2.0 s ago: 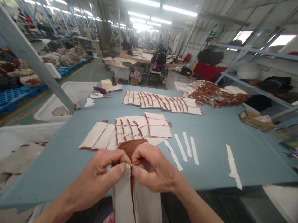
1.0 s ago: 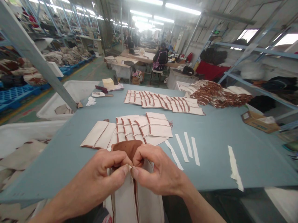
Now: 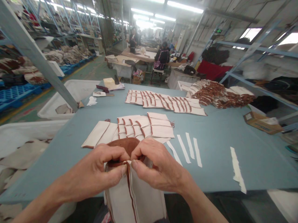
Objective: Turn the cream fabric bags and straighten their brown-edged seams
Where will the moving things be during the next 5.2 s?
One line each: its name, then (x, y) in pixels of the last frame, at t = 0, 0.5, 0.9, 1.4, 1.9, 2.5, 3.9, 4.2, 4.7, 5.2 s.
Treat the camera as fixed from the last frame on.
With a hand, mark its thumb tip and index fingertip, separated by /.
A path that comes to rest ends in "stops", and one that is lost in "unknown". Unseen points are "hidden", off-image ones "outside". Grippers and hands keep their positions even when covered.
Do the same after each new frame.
cream fabric bag with brown edging: (134, 191) (120, 177) (124, 170) (129, 161) (133, 162) (128, 169) (115, 163) (122, 160) (132, 165) (136, 178)
left hand: (124, 166)/(121, 176) (122, 153)/(111, 166) (115, 149)/(113, 159) unknown
right hand: (135, 161)/(138, 168) (123, 156)/(123, 154) (125, 153)/(128, 154) (127, 150)/(132, 150) (132, 151)/(136, 151) (134, 156)/(136, 158) (129, 148)/(136, 155) (115, 150)/(130, 153) (127, 153)/(138, 155) (131, 165)/(144, 163)

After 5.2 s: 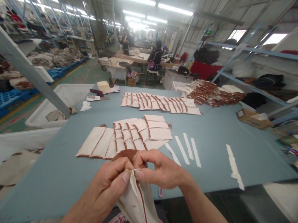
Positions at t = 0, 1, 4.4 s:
cream fabric bag with brown edging: (135, 195) (139, 206) (135, 167)
white fabric strip: (173, 154) (173, 154) (162, 140)
left hand: (130, 168)/(124, 188) (137, 181)/(132, 198) (131, 155)/(129, 153)
right hand: (129, 183)/(144, 176) (140, 180)/(150, 186) (163, 149)/(165, 154)

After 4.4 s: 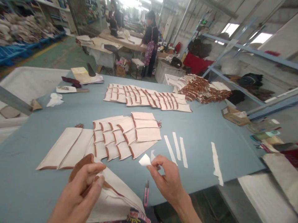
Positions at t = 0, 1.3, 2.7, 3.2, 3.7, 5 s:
cream fabric bag with brown edging: (109, 195) outside outside (82, 222) (89, 214) outside
white fabric strip: (146, 160) (89, 222) (94, 210) (90, 199) (95, 191) outside
left hand: (105, 178)/(104, 172) outside/(89, 217) (81, 204)/(96, 202) (86, 199)/(98, 198) (89, 198)/(101, 193) (77, 206)/(86, 209)
right hand: (149, 165)/(151, 170) (93, 222)/outside (99, 208)/outside (99, 195)/(96, 217) (103, 188)/(102, 203) (94, 194)/(78, 198)

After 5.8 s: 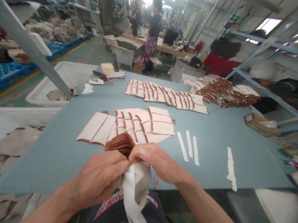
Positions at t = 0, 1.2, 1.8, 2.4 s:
cream fabric bag with brown edging: (130, 173) (131, 169) (127, 182) (143, 192)
white fabric strip: (131, 195) (133, 190) (127, 203) (149, 218)
left hand: (121, 166)/(130, 177) (125, 165)/(126, 179) (117, 177)/(107, 186) (154, 181)/(123, 196)
right hand: (134, 151)/(135, 170) (129, 168)/(135, 172) (132, 181)/(133, 186) (139, 182)/(145, 189)

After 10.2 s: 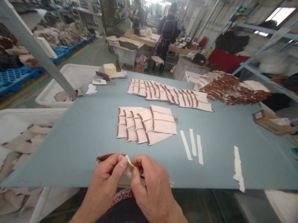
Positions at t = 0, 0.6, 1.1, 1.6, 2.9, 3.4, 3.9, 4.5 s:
cream fabric bag with brown edging: (127, 173) (124, 170) (116, 180) (117, 175) hidden hidden (135, 154) (120, 173)
white fabric strip: (186, 145) (186, 145) (186, 145) (186, 145) (183, 133) (182, 133) (170, 150) (134, 154)
left hand: (126, 159)/(123, 176) (128, 162)/(124, 177) (122, 166)/(122, 179) (121, 163)/(119, 179) unknown
right hand: (136, 168)/(132, 169) (135, 170)/(135, 181) (125, 173)/(132, 183) (123, 170)/(129, 179) (183, 134)/(186, 133) (182, 132)/(181, 134) (172, 136)/(168, 149) (144, 158)/(141, 164)

